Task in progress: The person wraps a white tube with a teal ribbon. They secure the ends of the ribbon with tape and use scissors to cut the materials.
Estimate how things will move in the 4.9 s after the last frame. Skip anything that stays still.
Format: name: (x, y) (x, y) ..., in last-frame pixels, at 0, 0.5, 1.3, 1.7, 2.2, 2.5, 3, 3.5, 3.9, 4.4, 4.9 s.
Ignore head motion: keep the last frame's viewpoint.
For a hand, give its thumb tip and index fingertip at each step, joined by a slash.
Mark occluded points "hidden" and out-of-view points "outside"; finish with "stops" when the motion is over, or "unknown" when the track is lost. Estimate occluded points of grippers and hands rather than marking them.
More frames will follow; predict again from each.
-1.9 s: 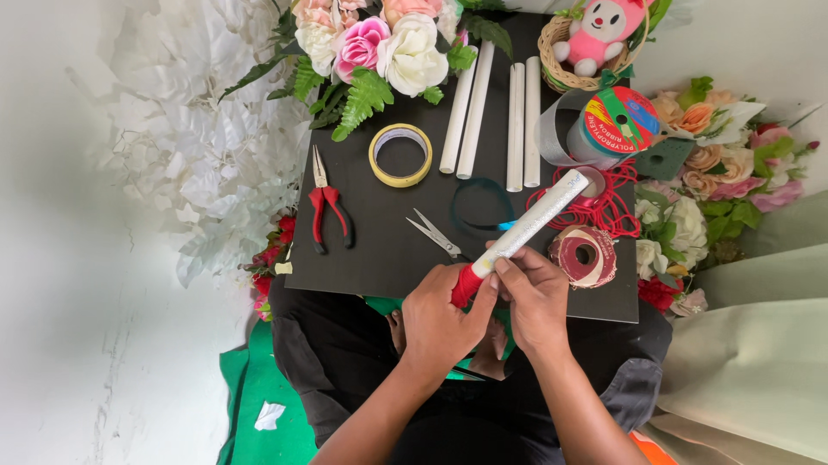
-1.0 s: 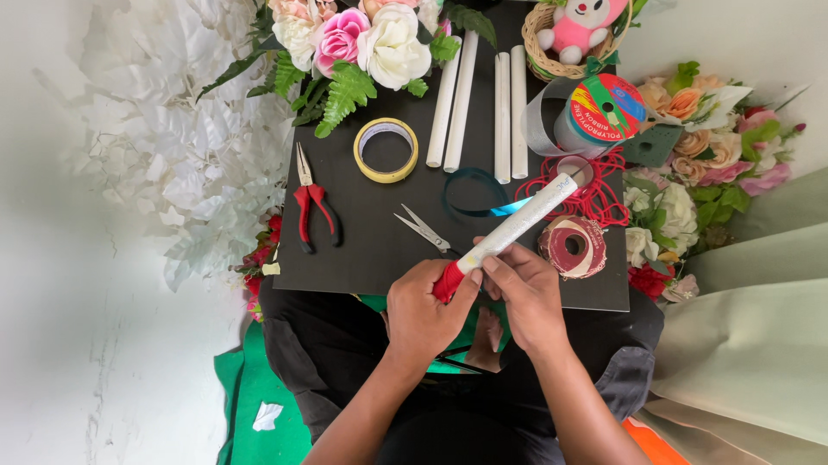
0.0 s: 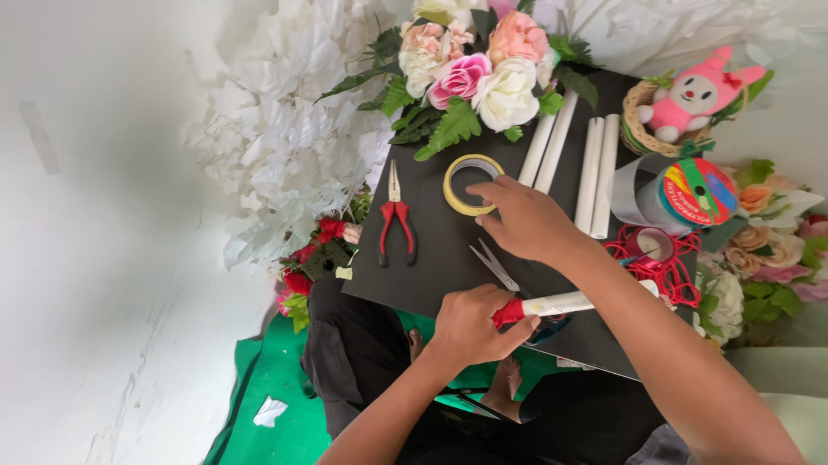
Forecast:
white tube with red end: (559, 305) (539, 309) (597, 303) (580, 310) (587, 281) (583, 268) (596, 272) (639, 271) stops
yellow tape roll: (474, 185) (474, 185) (474, 185) (500, 185) (506, 173) (545, 187) (568, 238) (567, 218) (572, 224) (561, 230) (541, 218)
scissors with black and red handles: (507, 280) (507, 280) (507, 280) (507, 280) (507, 280) (507, 280) (507, 280) (507, 280) (507, 280) (507, 280) (523, 284)
left hand: (533, 321)/(510, 314) (540, 323)/(519, 318) (539, 317)/(505, 327) (550, 327)/(525, 318) (544, 297)/(516, 287) (535, 286)/(516, 261) (538, 247)/(531, 220) (550, 235)/(546, 224) (562, 234)/(554, 237) (545, 216)/(537, 225) (543, 218)/(525, 212)
right hand: (482, 212)/(471, 192) (409, 220)/(413, 219) (374, 233)/(380, 227) (521, 201)/(513, 195) (527, 190)/(521, 191) (569, 214)/(557, 206) (580, 262)/(568, 245) (565, 245)/(559, 237) (589, 249)/(580, 237) (607, 249)/(618, 219) (565, 339)/(566, 326)

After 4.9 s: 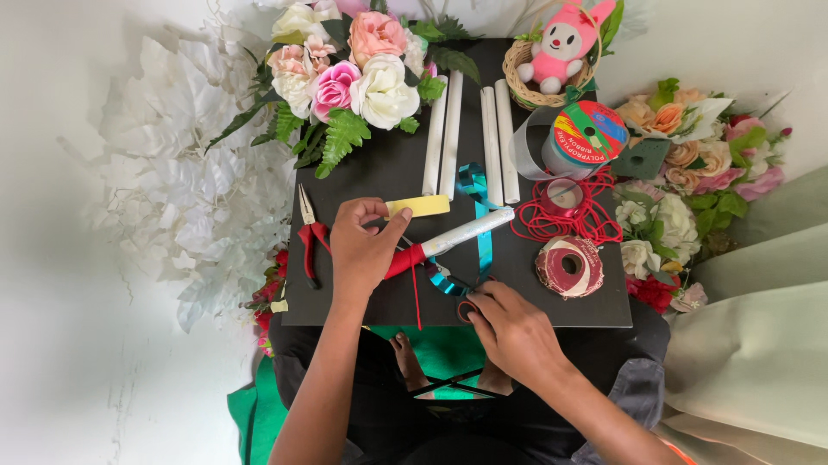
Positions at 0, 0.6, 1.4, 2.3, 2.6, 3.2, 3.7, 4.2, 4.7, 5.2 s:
yellow tape roll: (418, 207) (415, 203) (416, 209) (429, 220) (430, 219) (430, 219) (437, 219) stops
scissors with black and red handles: (441, 269) (444, 272) (481, 299) (438, 293) (438, 278) (429, 278) (413, 251) (412, 248) stops
left hand: (405, 212)/(391, 212) (399, 212)/(386, 212) (417, 229)/(388, 236) (392, 221)/(398, 219) (393, 214)/(398, 223) (388, 215)/(397, 227) (390, 217)/(397, 221) (389, 216)/(399, 221) (392, 216)/(403, 231) (396, 217)/(410, 227)
right hand: (473, 311)/(470, 299) (475, 317)/(486, 296) (522, 325)/(521, 323) (468, 340)/(444, 338) (467, 318)/(440, 319) (461, 318)/(435, 321) (438, 292)/(419, 295) (433, 287)/(416, 289) (438, 286)/(422, 291) (451, 282)/(424, 289)

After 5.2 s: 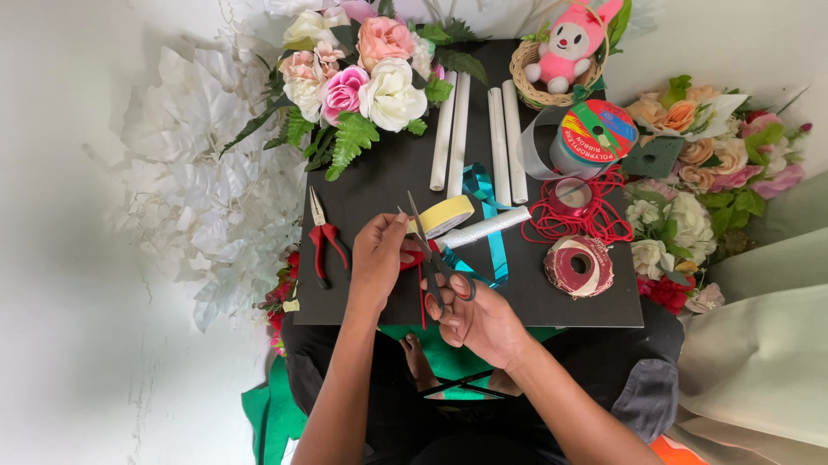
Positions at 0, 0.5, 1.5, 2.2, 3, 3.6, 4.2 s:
yellow tape roll: (444, 216) (448, 218) (433, 200) (429, 211) (437, 214) stops
scissors with black and red handles: (424, 244) (428, 244) (438, 259) (430, 259) (424, 257) (420, 254) (416, 253)
left hand: (402, 217)/(416, 226) (398, 219)/(415, 231) (403, 211)/(403, 225) (396, 209)/(396, 220) (396, 204)/(406, 217) stops
right hand: (456, 280)/(430, 287) (458, 274)/(425, 286) (470, 294)/(447, 295) (458, 304)/(438, 299) (448, 302)/(428, 296) (436, 304)/(423, 294) (430, 303)/(417, 294)

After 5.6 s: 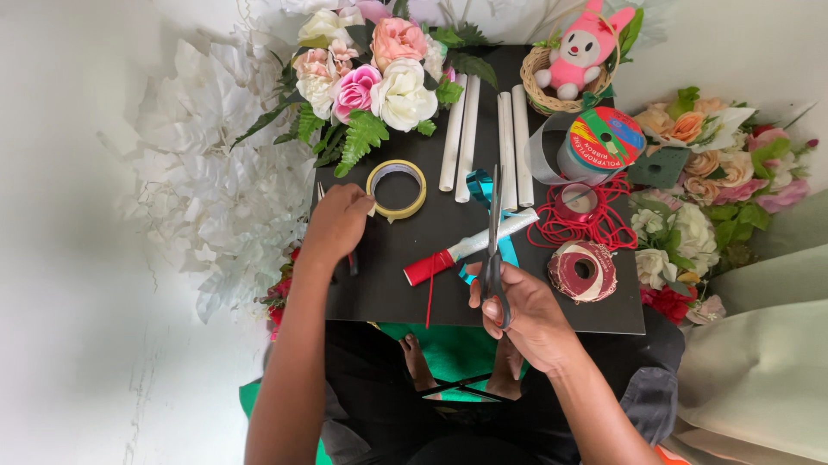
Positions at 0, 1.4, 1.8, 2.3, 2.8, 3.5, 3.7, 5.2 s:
scissors with black and red handles: (493, 239) (479, 255) (476, 254) (436, 253) (398, 245) (372, 222) stops
left hand: (371, 196)/(368, 209) (366, 198)/(346, 197) (366, 198)/(340, 191) (359, 194)/(351, 205) (347, 199)/(354, 203) stops
right hand: (481, 306)/(468, 273) (472, 318)/(455, 289) (473, 317)/(454, 290) (453, 309)/(440, 297) (410, 270)/(420, 278) (375, 238)/(387, 249) (372, 238)/(385, 248) (367, 241)/(381, 247)

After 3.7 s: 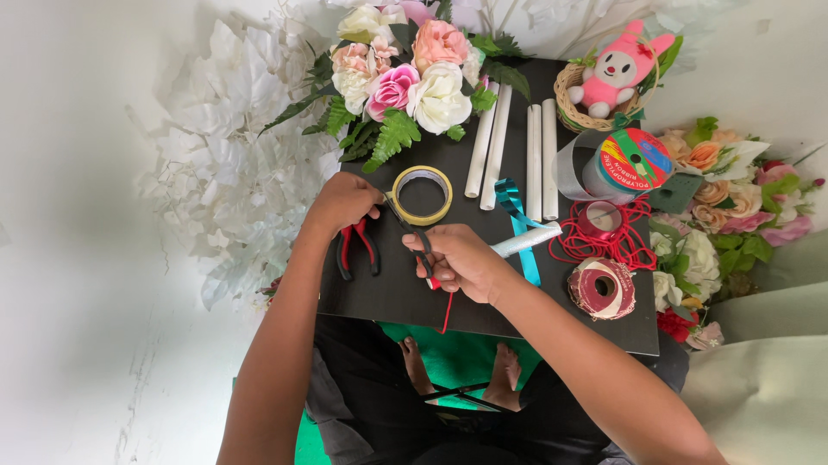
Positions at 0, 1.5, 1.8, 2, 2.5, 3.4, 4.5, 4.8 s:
scissors with black and red handles: (401, 220) (399, 222) (400, 212) (401, 213) (421, 194) (433, 186) stops
small piece of yellow tape: hidden hidden hidden (367, 188) (389, 194) (450, 212) (501, 236) (500, 245)
left hand: (378, 201)/(381, 205) (375, 198)/(375, 203) (371, 194)/(374, 199) (364, 189)/(369, 194) (324, 173)/(344, 189) (422, 231)/(449, 213) (476, 254)/(498, 235) (480, 256)/(497, 245)
right hand: (403, 238)/(412, 249) (396, 241)/(408, 248) (402, 228)/(413, 244) (410, 232)/(419, 248) (452, 223)/(446, 199) (460, 218)/(458, 207) (520, 234)/(510, 223) (518, 250)/(509, 240)

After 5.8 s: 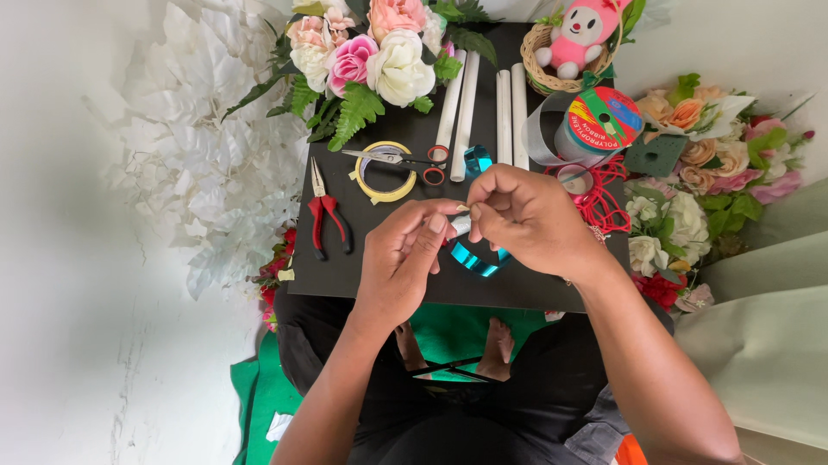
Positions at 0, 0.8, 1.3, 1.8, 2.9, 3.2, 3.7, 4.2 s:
small piece of yellow tape: (462, 208) (464, 203) (473, 197) (479, 209) (460, 209) (458, 208) hidden hidden
left hand: (439, 220)/(462, 204) (435, 221)/(461, 202) (456, 224)/(470, 196) (462, 218)/(461, 205) (457, 217)/(458, 210) (453, 215)/(454, 208) (432, 233)/(427, 218) (428, 252)/(427, 228)
right hand: (481, 213)/(472, 215) (476, 203)/(470, 194) (485, 192)/(478, 198) (491, 204)/(484, 211) (474, 210)/(466, 210) (470, 207)/(465, 212) (493, 197)/(485, 182) (499, 221)/(478, 197)

